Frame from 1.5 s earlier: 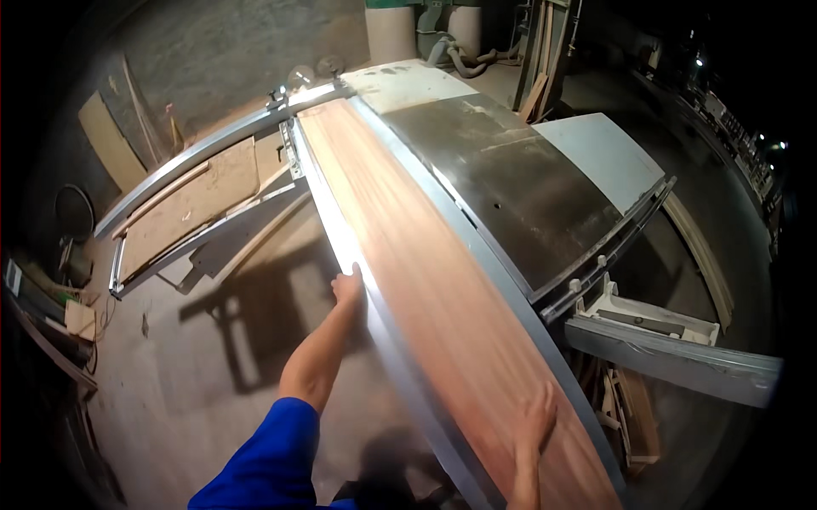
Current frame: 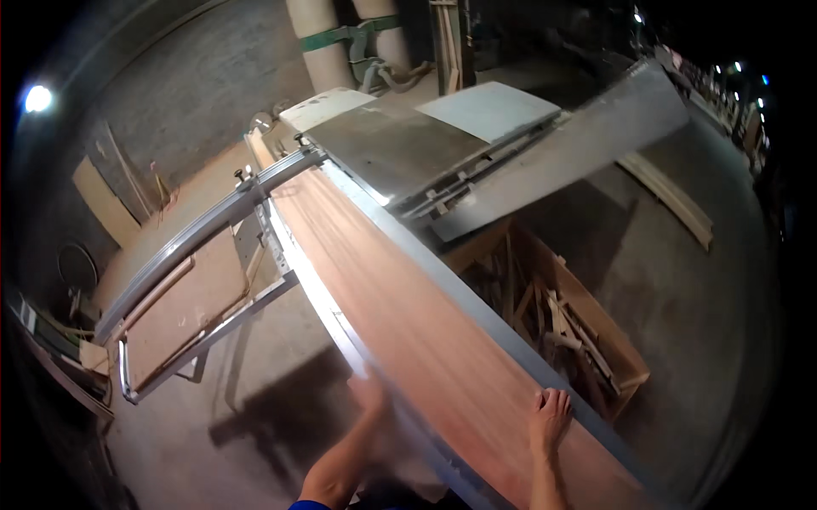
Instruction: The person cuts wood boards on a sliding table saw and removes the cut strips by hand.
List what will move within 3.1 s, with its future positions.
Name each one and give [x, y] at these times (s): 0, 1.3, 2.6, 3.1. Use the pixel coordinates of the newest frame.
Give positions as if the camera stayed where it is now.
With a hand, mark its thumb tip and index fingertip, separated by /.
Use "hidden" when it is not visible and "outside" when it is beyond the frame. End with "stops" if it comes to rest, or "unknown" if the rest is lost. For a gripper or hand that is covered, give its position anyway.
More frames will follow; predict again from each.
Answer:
long reddish wood board: [408, 325] [337, 362] [410, 306] [426, 283]
sliding saw carriage with crosscut fence: [310, 280] [330, 237] [330, 237] [324, 252]
left hand: [369, 365]/[361, 374] [416, 256]/[422, 254] [427, 277]/[430, 268] [307, 284]/[300, 273]
right hand: [542, 395]/[548, 397] [526, 447]/[537, 451] [542, 428]/[554, 427] [429, 361]/[447, 356]

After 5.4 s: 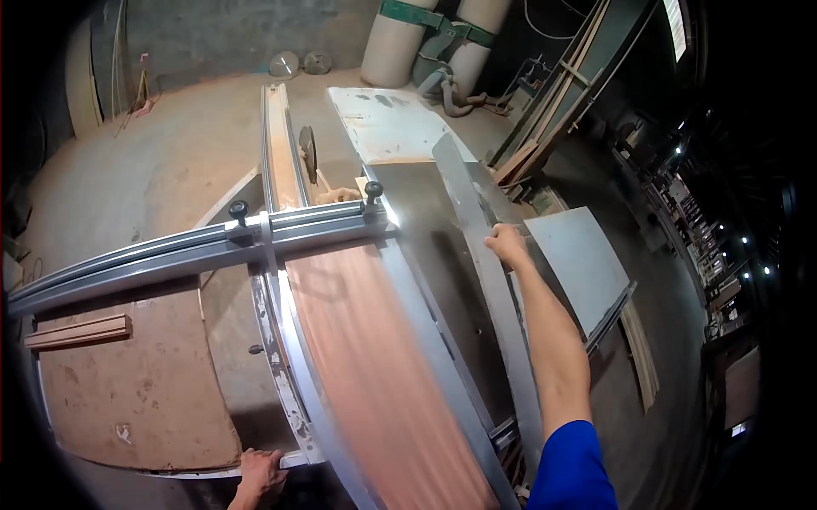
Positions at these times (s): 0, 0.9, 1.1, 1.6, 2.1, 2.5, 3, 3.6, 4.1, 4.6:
sliding saw carriage with crosscut fence: [319, 427] [308, 439] [326, 442] [356, 459] stops
aluminium rip fence with white base: [495, 280] [490, 360] [490, 360] [479, 387] [455, 359] [483, 402] [485, 408] [481, 413] [476, 402] [474, 413]
left hand: [288, 473]/[276, 460] [275, 473]/[274, 457] [287, 463]/[288, 450] [528, 366]/[529, 355] [547, 347]/[536, 349] [545, 346]/[536, 346] [543, 345]/[531, 347] [543, 344]/[532, 346] [536, 374]/[531, 368] [541, 376]/[540, 367]
right hand: [487, 240]/[496, 238] [568, 335]/[565, 334] [608, 417]/[605, 421] [527, 456]/[538, 450] [508, 432]/[519, 437] [540, 504]/[549, 506] outside outside outside [555, 434]/[545, 440]

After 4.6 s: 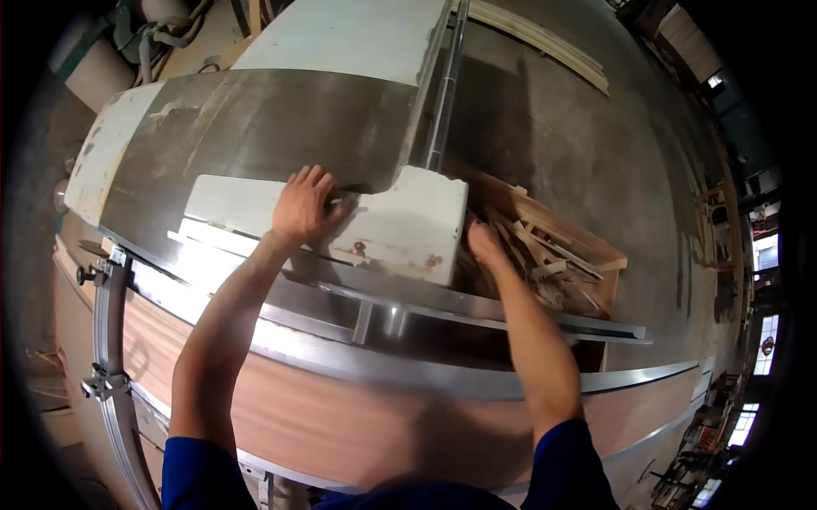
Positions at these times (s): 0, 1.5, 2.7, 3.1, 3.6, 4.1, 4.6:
aluminium rip fence with white base: [370, 261] [376, 275] [364, 291] [360, 300] stops
left hand: [344, 204]/[335, 193] [356, 212]/[349, 214] [341, 225]/[334, 229] [337, 225]/[330, 227] [332, 233]/[328, 229] [334, 225]/[328, 228] [337, 226]/[331, 228]
right hand: [470, 222]/[467, 233] [554, 315]/[554, 314] [459, 190]/[458, 181] [441, 186]/[443, 187] [427, 190]/[433, 192] [447, 179]/[450, 186] [458, 159]/[459, 169]

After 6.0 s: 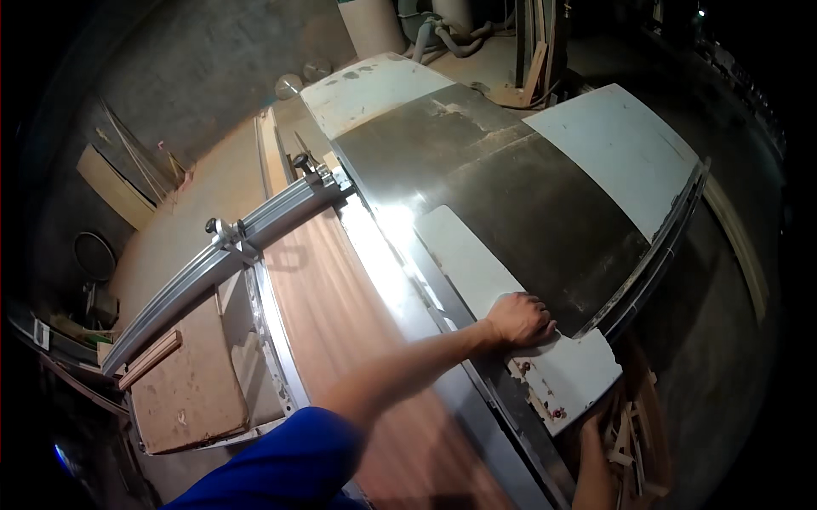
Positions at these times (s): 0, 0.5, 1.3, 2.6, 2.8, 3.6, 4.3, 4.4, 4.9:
left hand: [549, 325]/[533, 324] [551, 332]/[537, 325] [556, 296]/[540, 301] [547, 291]/[535, 293] [538, 293]/[528, 292] [545, 281]/[526, 285] [542, 279]/[527, 282] [544, 281]/[529, 285] [543, 319]/[528, 316]
right hand: [600, 381]/[601, 382] [596, 464]/[600, 471] outside outside outside outside outside outside outside

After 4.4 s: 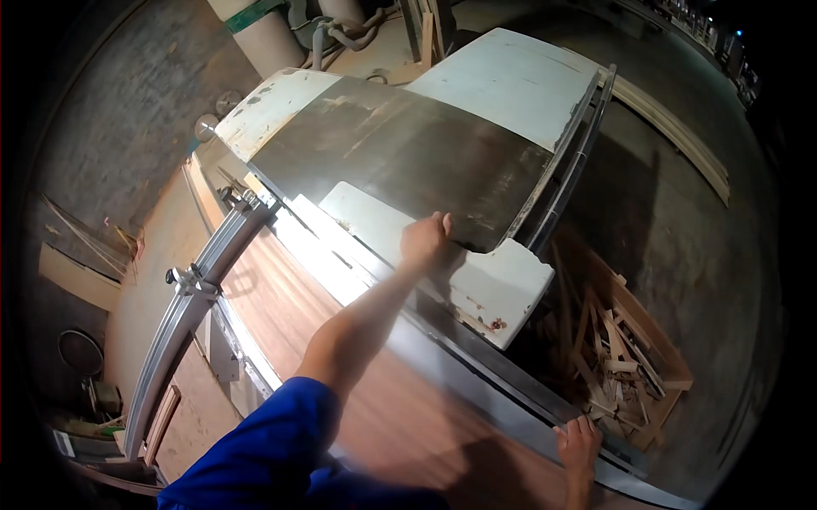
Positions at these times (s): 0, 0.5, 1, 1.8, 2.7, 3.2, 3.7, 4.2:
long reddish wood board: [396, 414] [396, 414] [396, 414] [396, 414] outside outside hidden hidden
aluminium rip fence with white base: [444, 303] [447, 305] [446, 296] [463, 285] stops
left hand: [449, 217]/[440, 225] [461, 250]/[449, 253] [424, 239]/[425, 233] [455, 452]/[461, 445] outside outside/[659, 503] [656, 501]/[662, 494] outside/[673, 508]
right hand: [553, 432]/[570, 436] [560, 438]/[575, 438] [530, 502]/[548, 494] outside unknown

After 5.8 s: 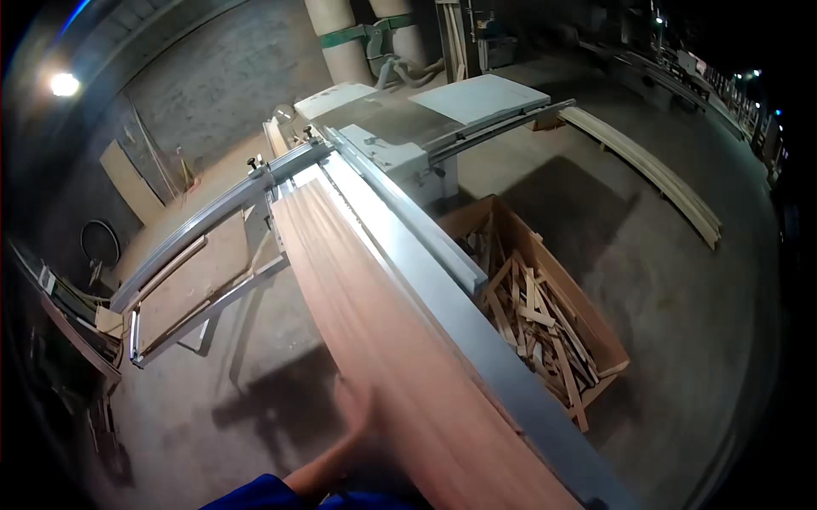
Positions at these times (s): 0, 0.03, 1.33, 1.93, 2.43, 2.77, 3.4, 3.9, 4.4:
long reddish wood board: [402, 363] [396, 359] [395, 287] [395, 285] [393, 269] [393, 265] [379, 252] [377, 248] [376, 264]
sliding saw carriage with crosscut fence: [283, 261] [283, 261] [283, 261] [304, 259] [301, 251] [301, 246] [294, 235] [294, 233] [283, 237]
left hand: [364, 382]/[334, 372] [358, 375]/[327, 367] [348, 262]/[328, 251] [344, 254]/[333, 248] [344, 255]/[330, 247] [342, 248]/[329, 242] [335, 238]/[321, 232] stops
right hand: outside outside [467, 478]/[495, 453] [483, 488]/[502, 455] [485, 457]/[495, 439] [477, 446]/[488, 430] [467, 420]/[477, 400] [461, 409]/[469, 384] [504, 484]/[502, 467]

